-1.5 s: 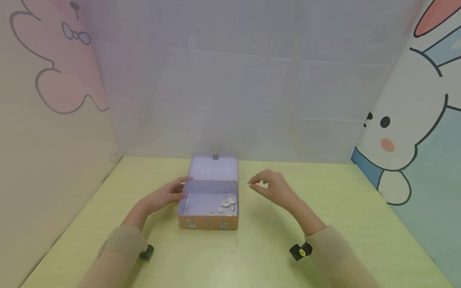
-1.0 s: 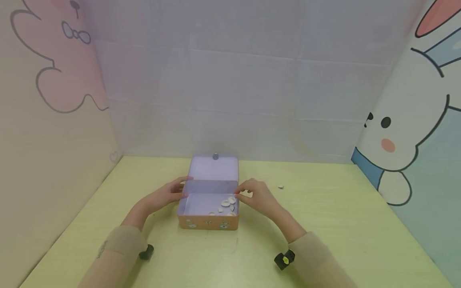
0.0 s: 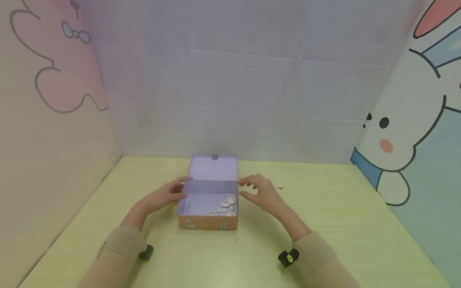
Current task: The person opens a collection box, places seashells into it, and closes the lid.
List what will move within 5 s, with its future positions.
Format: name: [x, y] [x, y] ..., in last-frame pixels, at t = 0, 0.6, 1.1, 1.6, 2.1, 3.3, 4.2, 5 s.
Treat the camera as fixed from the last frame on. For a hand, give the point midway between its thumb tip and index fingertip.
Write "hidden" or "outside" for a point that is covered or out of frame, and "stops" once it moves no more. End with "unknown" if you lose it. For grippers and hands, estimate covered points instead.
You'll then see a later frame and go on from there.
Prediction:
small white seashell: [280, 186] [280, 186] [280, 186] [280, 186] [280, 186] [279, 188] [275, 189] [266, 185]
right hand: [238, 188] [261, 178] [275, 174] [281, 177] [280, 184] [278, 188] [275, 189] [265, 186]

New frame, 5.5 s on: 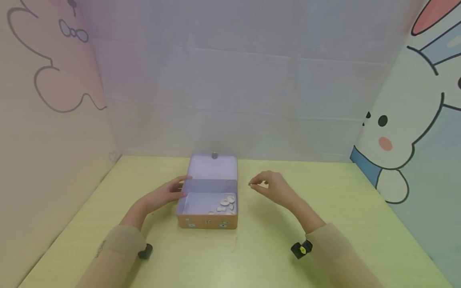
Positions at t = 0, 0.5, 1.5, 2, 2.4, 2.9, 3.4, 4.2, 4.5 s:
small white seashell: [249, 185] [233, 190] hidden hidden hidden hidden hidden hidden hidden
right hand: [249, 186] [233, 190] [230, 188] [233, 192] stops

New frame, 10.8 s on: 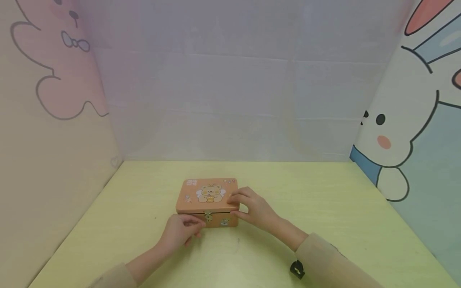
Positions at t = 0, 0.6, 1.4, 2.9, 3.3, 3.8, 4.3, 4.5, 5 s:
left hand: [203, 225] [203, 214] [209, 213] [211, 209] [211, 205] [209, 202] [210, 212] stops

